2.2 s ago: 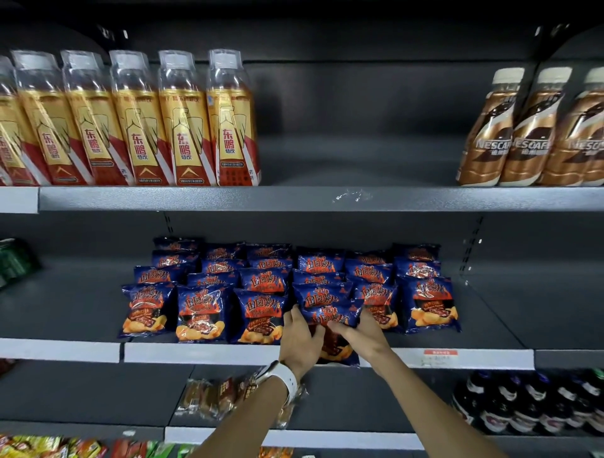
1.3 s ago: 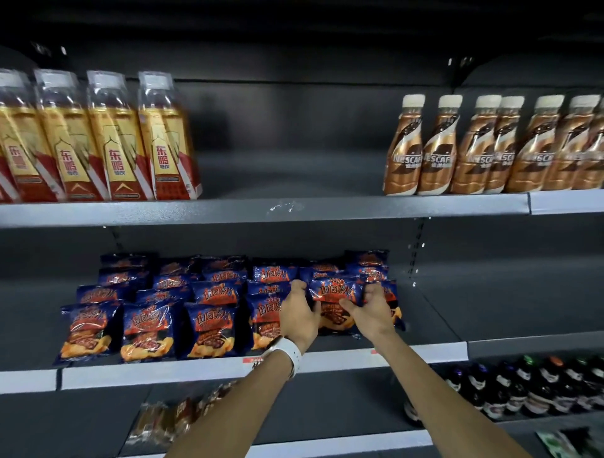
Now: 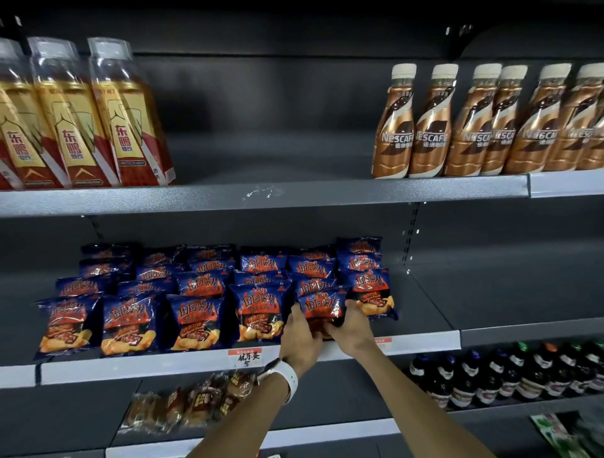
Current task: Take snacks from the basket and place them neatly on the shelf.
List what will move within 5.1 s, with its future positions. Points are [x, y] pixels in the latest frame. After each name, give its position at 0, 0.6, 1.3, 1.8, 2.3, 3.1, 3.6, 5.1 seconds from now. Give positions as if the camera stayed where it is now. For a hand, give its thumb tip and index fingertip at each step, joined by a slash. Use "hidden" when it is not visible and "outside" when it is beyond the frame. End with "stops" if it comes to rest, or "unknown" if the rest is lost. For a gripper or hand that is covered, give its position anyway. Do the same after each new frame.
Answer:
left hand: [313, 332]/[305, 308] [320, 340]/[318, 300] [322, 337]/[319, 300] [321, 321]/[330, 309] [447, 380]/[466, 380] outside outside outside
right hand: [323, 327]/[335, 311] [326, 316]/[341, 293] [325, 314]/[347, 291] [334, 323]/[328, 323] [455, 393]/[447, 385] outside outside outside

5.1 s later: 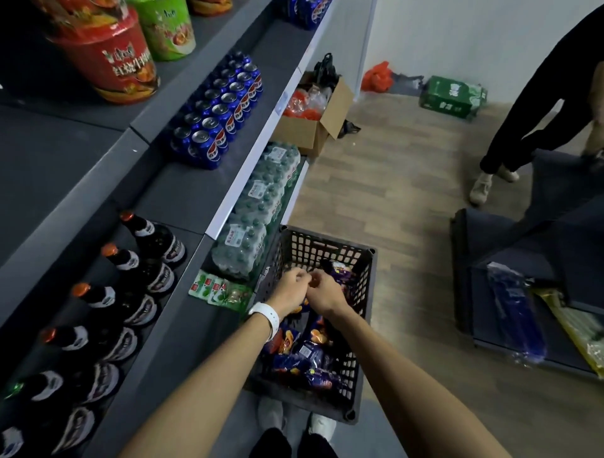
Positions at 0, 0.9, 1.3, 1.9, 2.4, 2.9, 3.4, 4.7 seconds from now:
blue snack bag: hidden [294, 291] [302, 284] [307, 287] [301, 285] [299, 291] [307, 282] [88, 183]
blue snack bag: hidden [300, 264] [300, 264] [303, 259] [296, 255] [296, 254] [301, 244] hidden
left hand: [308, 273]/[311, 276] [295, 299]/[282, 297] [299, 281]/[287, 282] [312, 289]/[301, 289] [306, 294]/[299, 288] [306, 298]/[297, 287] [299, 267]/[288, 265] [46, 177]/[47, 175]
right hand: [301, 284]/[303, 278] [298, 306]/[301, 302] [305, 308]/[309, 305] [303, 306]/[307, 303] [309, 279]/[314, 291] [309, 276]/[316, 278] [317, 266]/[322, 274] [102, 152]/[136, 174]

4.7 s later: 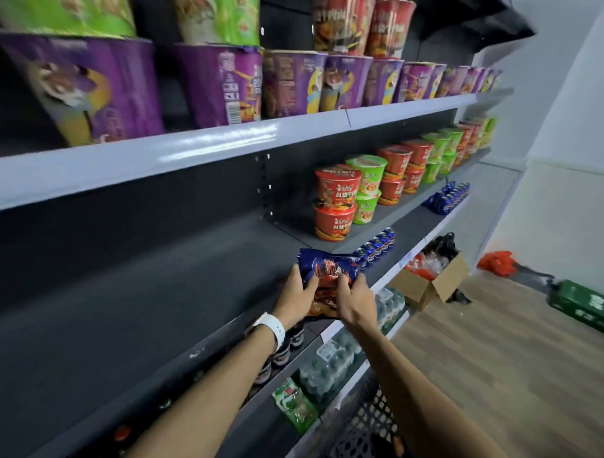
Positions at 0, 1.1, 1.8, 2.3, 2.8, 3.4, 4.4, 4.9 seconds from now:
blue snack bag: [327, 283] outside outside hidden hidden hidden hidden hidden
left hand: [316, 275]/[309, 273] outside outside unknown
right hand: [343, 274]/[346, 287] outside outside unknown

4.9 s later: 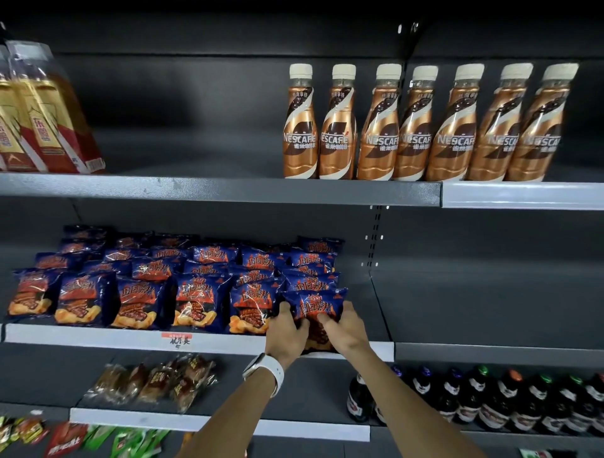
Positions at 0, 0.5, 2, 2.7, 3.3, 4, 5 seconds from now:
blue snack bag: [316, 319] [342, 299] [371, 256] [370, 265] [370, 265] hidden hidden
left hand: [304, 318]/[297, 312] [328, 295]/[318, 287] [369, 263]/[359, 254] [378, 283]/[383, 274] outside outside outside
right hand: [319, 314]/[331, 306] [345, 293]/[355, 289] [378, 263]/[385, 259] [391, 283]/[393, 275] outside unknown

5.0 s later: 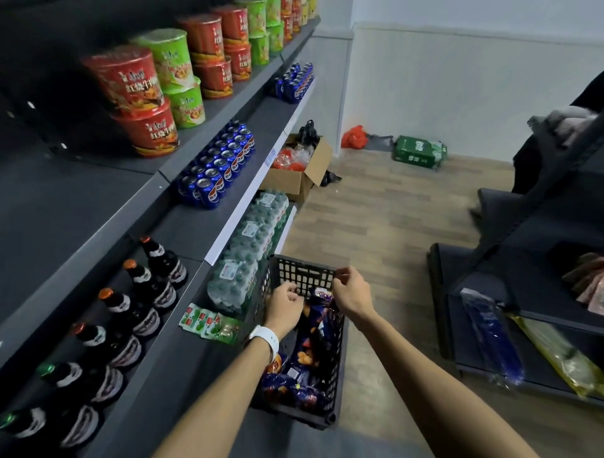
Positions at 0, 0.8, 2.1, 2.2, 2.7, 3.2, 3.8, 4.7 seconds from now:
bunch of blue snack bags: hidden hidden [303, 291] [300, 292] [292, 294] [294, 300] [294, 303] [287, 306]
left hand: [297, 296]/[297, 287] [312, 300]/[312, 294] [298, 290]/[294, 287] [295, 290]/[291, 288] [285, 286]/[282, 288] [286, 278]/[288, 283] [289, 283]/[288, 286] [281, 290]/[277, 288]
right hand: [337, 280]/[335, 277] [318, 296]/[318, 295] [317, 323]/[325, 307] [318, 316]/[320, 295] [302, 306]/[303, 295] [293, 286]/[290, 279] [291, 285]/[292, 276] [322, 303]/[314, 299]

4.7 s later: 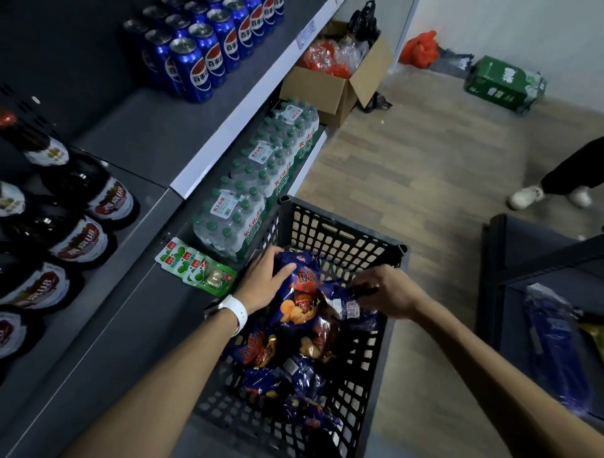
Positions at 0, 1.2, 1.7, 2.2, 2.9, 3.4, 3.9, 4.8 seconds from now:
bunch of blue snack bags: [297, 291] outside hidden hidden hidden hidden hidden hidden
left hand: [292, 263]/[286, 257] outside/[83, 55] unknown

